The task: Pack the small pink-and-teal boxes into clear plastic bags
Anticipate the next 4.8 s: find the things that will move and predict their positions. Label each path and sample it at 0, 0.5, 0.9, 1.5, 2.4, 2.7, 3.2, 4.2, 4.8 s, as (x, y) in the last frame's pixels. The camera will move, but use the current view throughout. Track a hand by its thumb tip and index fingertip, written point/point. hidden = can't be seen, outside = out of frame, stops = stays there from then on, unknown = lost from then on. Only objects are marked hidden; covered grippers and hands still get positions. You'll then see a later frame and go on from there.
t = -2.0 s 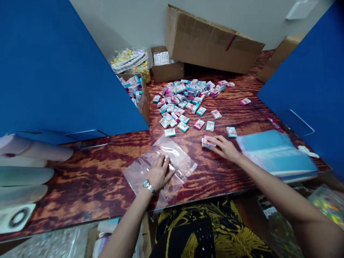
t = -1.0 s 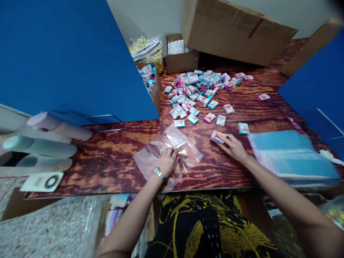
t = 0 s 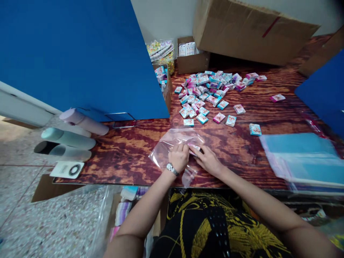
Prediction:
clear plastic bag: (175, 150) (174, 155) (174, 152) (174, 155) (171, 157) (175, 156) (172, 158) stops
stack of small pink boxes: (193, 148) (194, 145) (192, 143) (190, 142) (178, 132) stops
left hand: (188, 149)/(186, 150) (194, 164)/(192, 150) stops
right hand: (196, 156)/(191, 147) (194, 152)/(190, 142) (198, 151)/(191, 144) (199, 150)/(191, 145) (188, 139)/(181, 132) (190, 139)/(182, 135) (194, 145)/(184, 140) (183, 145)/(177, 138) (189, 156)/(183, 151)

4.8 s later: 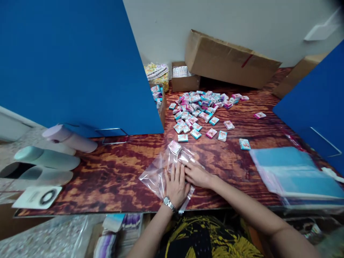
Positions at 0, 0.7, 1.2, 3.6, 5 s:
stack of small teal-topped boxes: hidden (198, 144) (209, 132) (226, 118) (215, 157)
right hand: (185, 174)/(179, 169) (201, 147)/(195, 140) (207, 134)/(210, 126) (225, 122)/(220, 115) (216, 163)/(213, 149)

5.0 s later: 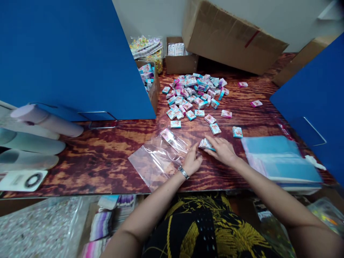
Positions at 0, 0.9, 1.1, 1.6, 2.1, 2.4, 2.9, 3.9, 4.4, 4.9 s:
clear plastic bag: (159, 158) (159, 158) (159, 158) (159, 156) (158, 157) (157, 156) (160, 152) (147, 153) (151, 158) (155, 157)
stack of small teal-topped boxes: (205, 144) (206, 145) (207, 145) (205, 147) (189, 164) (179, 167) (167, 151) (160, 146) (158, 143) (156, 140)
left hand: (201, 157)/(200, 142) (202, 157)/(202, 142) (199, 159)/(201, 145) (169, 177)/(167, 167) (169, 177)/(166, 165) (169, 176)/(164, 162) (165, 171)/(168, 157) (150, 178)/(158, 165) (175, 181)/(170, 170) (177, 178)/(170, 167)
right hand: (206, 150)/(205, 136) (209, 150)/(205, 139) (209, 152)/(205, 141) (208, 155)/(207, 142) (193, 173)/(189, 159) (183, 174)/(176, 162) (173, 159)/(165, 149) (164, 154)/(159, 146) (163, 152)/(158, 144) (164, 149)/(156, 142)

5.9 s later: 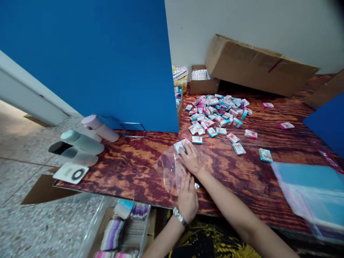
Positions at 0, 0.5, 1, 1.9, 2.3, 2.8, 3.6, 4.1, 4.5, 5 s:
clear plastic bag: (173, 168) (174, 166) (172, 164) (179, 161) (178, 164) stops
stack of small purple boxes: hidden hidden hidden hidden hidden hidden (247, 133) (239, 138) (236, 144) (245, 150)
left hand: (193, 191)/(193, 176) (186, 170)/(182, 156) (188, 166)/(182, 152) (185, 167)/(180, 153) (189, 165)/(182, 152) stops
right hand: (178, 155)/(180, 148) (180, 153)/(180, 146) (193, 173)/(187, 167) (215, 106)/(216, 102) (240, 122)/(237, 116) (237, 127)/(238, 122) (249, 138)/(244, 127) (241, 142)/(235, 131) (237, 149)/(229, 140) (249, 155)/(236, 143)

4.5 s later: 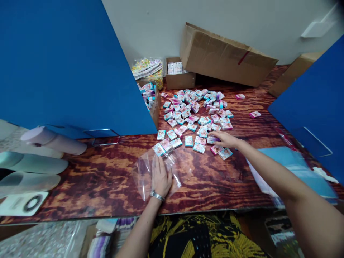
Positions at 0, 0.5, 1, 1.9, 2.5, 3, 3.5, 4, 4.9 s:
stack of small purple boxes: (213, 139) (220, 144) (212, 149) (211, 152) (210, 154) (206, 165) (207, 166) (170, 191) (153, 167)
left hand: (170, 169)/(161, 156) (170, 169)/(161, 156) (170, 170)/(161, 157) (170, 169)/(161, 156) (170, 169)/(161, 156) (170, 171)/(162, 157) (169, 185)/(158, 170) (161, 190)/(152, 175) (164, 196)/(158, 178)
right hand: (214, 143)/(207, 136) (224, 149)/(212, 139) (214, 154)/(204, 144) (216, 157)/(208, 147) (213, 159)/(205, 149) (209, 169)/(202, 157) (212, 172)/(207, 164) (180, 196)/(168, 190) (163, 172)/(151, 164)

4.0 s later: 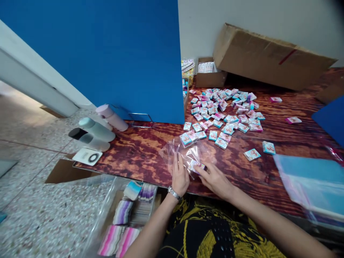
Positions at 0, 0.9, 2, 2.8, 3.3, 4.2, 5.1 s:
stack of small purple boxes: (196, 167) (180, 148) (179, 141) stops
small teal-and-white boxes: hidden hidden (227, 133) (225, 133) (222, 139) (230, 126) (243, 111)
left hand: (185, 168)/(180, 153) (187, 174)/(184, 157) (192, 172)/(186, 157) (196, 174)/(195, 159) stops
right hand: (203, 175)/(193, 168) (188, 155)/(179, 146) (189, 164)/(184, 151) (224, 140)/(222, 132) (220, 145)/(219, 136) (231, 132)/(227, 125) (240, 115)/(246, 110)

